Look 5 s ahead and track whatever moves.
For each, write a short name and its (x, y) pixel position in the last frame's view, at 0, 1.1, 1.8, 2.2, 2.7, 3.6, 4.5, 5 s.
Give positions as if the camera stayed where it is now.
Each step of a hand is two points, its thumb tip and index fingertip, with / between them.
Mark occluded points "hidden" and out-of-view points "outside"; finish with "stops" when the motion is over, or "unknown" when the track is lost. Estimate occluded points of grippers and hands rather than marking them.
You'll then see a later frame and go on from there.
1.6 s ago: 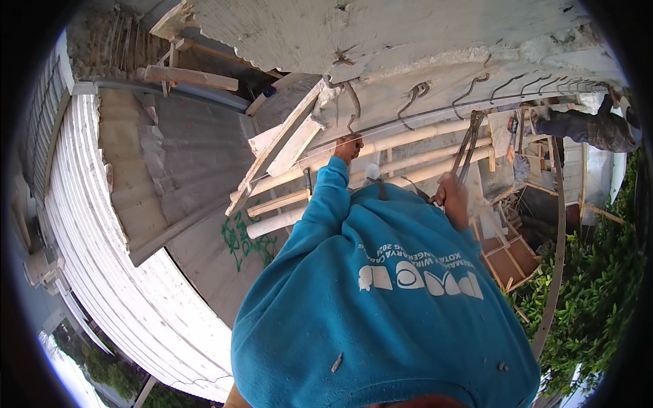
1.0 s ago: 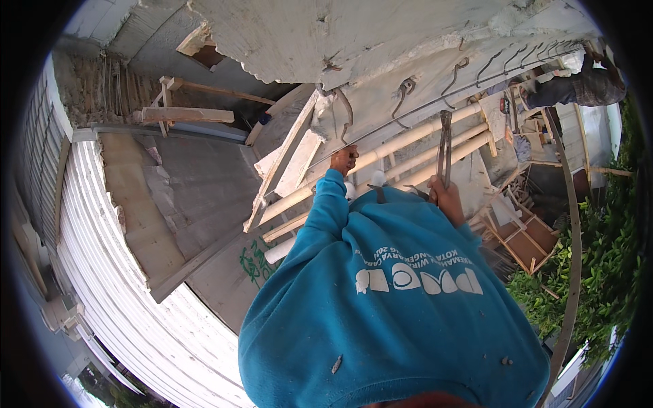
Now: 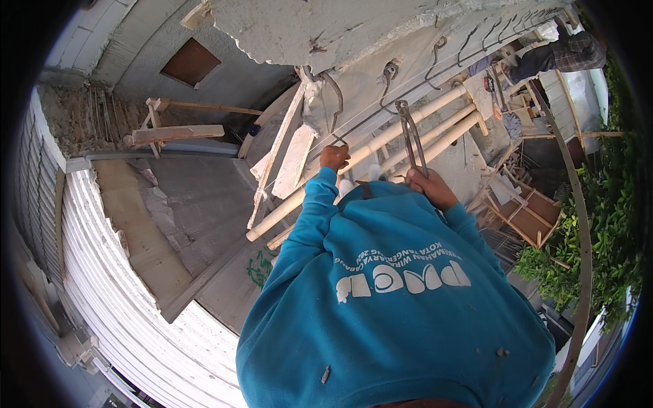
long steel pincers: (411, 138) (414, 139) (417, 91) stops
thin tie wire: hidden (376, 157) (362, 178) (363, 181) (347, 174) hidden (358, 145) (351, 159)
left hand: (346, 146)/(347, 153) (376, 138)/(376, 143) (364, 167)/(363, 174) (363, 167)/(363, 173) (336, 167)/(339, 166) (332, 147)/(340, 147) stops
right hand: (411, 171)/(410, 184) (408, 166)/(400, 168) (403, 94)/(402, 95) (402, 100)/(400, 105) (401, 100)/(400, 109) (404, 98)/(405, 107) (376, 136)/(376, 136) (359, 163)/(357, 162)

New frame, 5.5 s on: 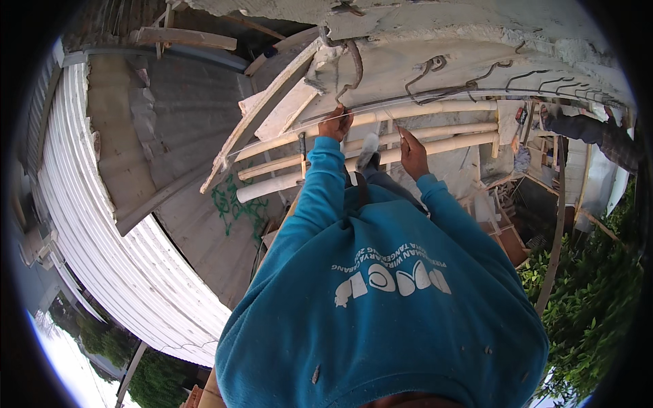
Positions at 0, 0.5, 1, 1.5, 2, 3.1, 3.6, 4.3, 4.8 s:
thin tie wire: (386, 112) (369, 109) (349, 106) (345, 102) (341, 106) (340, 109) (337, 110) (338, 109) (332, 112)
left hand: (337, 106)/(342, 107) (349, 113)/(348, 112) (332, 113)/(330, 105) (333, 109)/(330, 107) (328, 108)/(323, 110) (336, 105)/(327, 109) (326, 105)/(324, 107) (326, 101)/(332, 106) (329, 115)/(332, 113)
right hand: (403, 140)/(399, 128) (394, 127)/(386, 111) (372, 107)/(361, 102) (365, 101)/(354, 98) (352, 108)/(350, 101) (348, 117)/(345, 104) (343, 117)/(345, 109) stops

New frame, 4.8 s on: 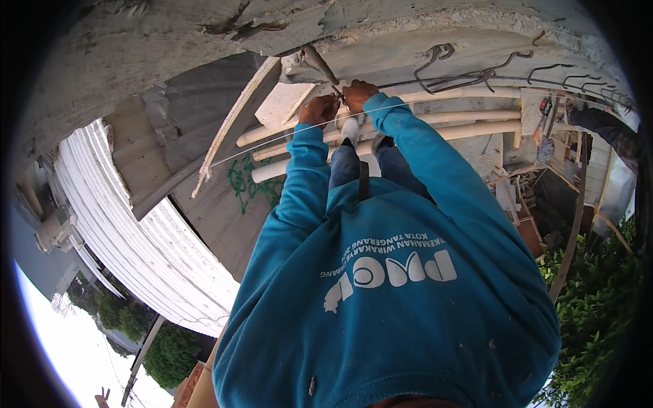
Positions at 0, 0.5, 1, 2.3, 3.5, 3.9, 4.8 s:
thin tie wire: (340, 97) (344, 99) (350, 96) stops
left hand: (336, 101)/(339, 98) (338, 101)/(339, 102) (349, 98)/(352, 99) (344, 99)/(343, 97) (343, 95)/(348, 95) (346, 95)/(346, 94) (348, 95)/(354, 91)

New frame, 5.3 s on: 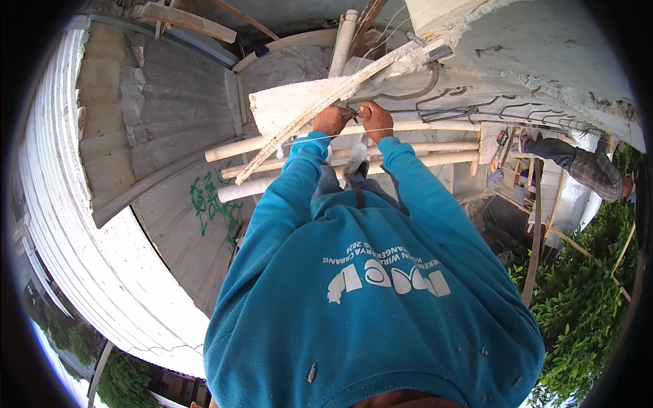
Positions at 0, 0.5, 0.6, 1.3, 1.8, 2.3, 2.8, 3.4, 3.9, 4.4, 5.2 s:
long steel pincers: (451, 114) (451, 114) (451, 114) (446, 112) (469, 117) (502, 150) (407, 132) (399, 114) (390, 117) (392, 122) (396, 124)
thin tie wire: (356, 115) (353, 124) (352, 123) (350, 128) (351, 128) (365, 137) (379, 144) (390, 147) (392, 149) (385, 149) (385, 145)
right hand: (361, 108)/(363, 107) (353, 129)/(357, 134) (352, 131)/(354, 135) (442, 113)/(444, 113) (468, 118)/(469, 118) (504, 152)/(505, 145) (420, 155)/(411, 128) (401, 125)/(387, 106) (394, 120)/(388, 109) (395, 130)/(403, 127) (404, 130)/(405, 120)

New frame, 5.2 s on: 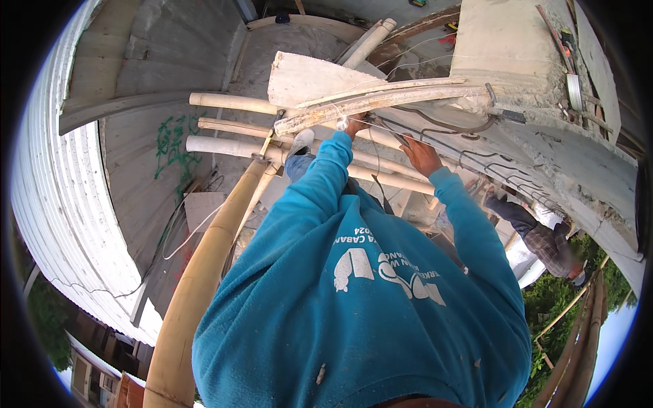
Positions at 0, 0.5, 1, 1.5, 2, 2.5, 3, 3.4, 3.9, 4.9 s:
long steel pincers: (400, 140) (399, 151) (400, 140) (403, 147) (405, 137) (406, 139) (408, 141) (408, 135) (413, 135) hidden
thin tie wire: (375, 153) (378, 161) (380, 165) (386, 169) (385, 167) hidden hidden hidden hidden hidden
left hand: (364, 109)/(361, 110) (362, 108)/(360, 110) (364, 109)/(361, 112) (359, 124)/(355, 126) (361, 121)/(357, 124) (363, 122)/(360, 125) (363, 122)/(358, 126) (365, 117)/(360, 122) (364, 122)/(360, 127) (367, 122)/(362, 129)
right hand: (403, 147)/(407, 139) (396, 143)/(392, 147) (401, 147)/(407, 139) (406, 155)/(408, 152) (411, 141)/(414, 144) (402, 150)/(412, 133) (409, 137)/(410, 142) (416, 147)/(410, 122) (415, 141)/(417, 134) (418, 138)/(414, 128)

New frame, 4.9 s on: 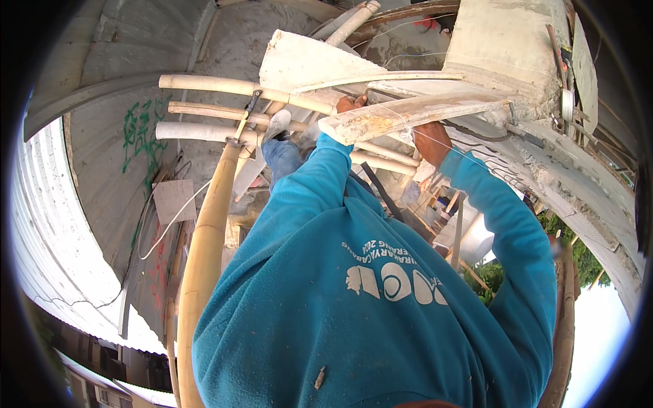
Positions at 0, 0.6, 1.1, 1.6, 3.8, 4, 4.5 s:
long steel pincers: hidden (411, 144) (407, 138) (402, 131) (400, 154) stops
left hand: (359, 108)/(352, 114) (364, 100)/(357, 107) (362, 99)/(357, 108) (361, 99)/(364, 103) (412, 143)/(412, 150) (414, 138)/(413, 146) (411, 151)/(409, 150)
right hand: (416, 129)/(413, 119) (411, 135)/(404, 140) (412, 136)/(409, 124) (401, 138)/(405, 131) (387, 183)/(389, 175) (385, 186)/(396, 182) (395, 193)/(394, 187)

